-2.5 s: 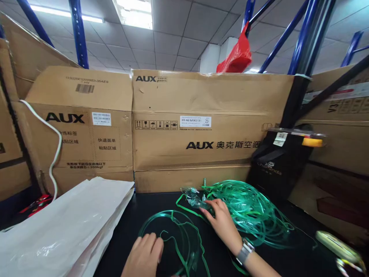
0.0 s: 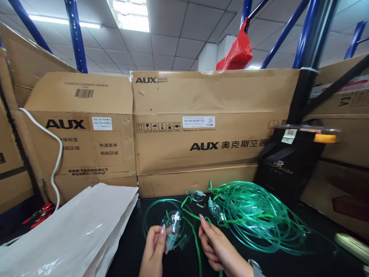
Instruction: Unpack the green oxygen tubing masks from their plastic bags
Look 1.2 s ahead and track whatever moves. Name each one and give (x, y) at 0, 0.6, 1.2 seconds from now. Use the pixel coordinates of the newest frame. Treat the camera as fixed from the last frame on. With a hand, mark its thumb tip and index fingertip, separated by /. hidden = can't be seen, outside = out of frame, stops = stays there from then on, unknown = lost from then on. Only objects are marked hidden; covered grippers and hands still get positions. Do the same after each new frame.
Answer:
clear oxygen mask with green strap: (174, 229) (177, 238) (181, 253)
left hand: (163, 228)/(166, 233) (170, 232)/(173, 244) (177, 238)/(176, 250)

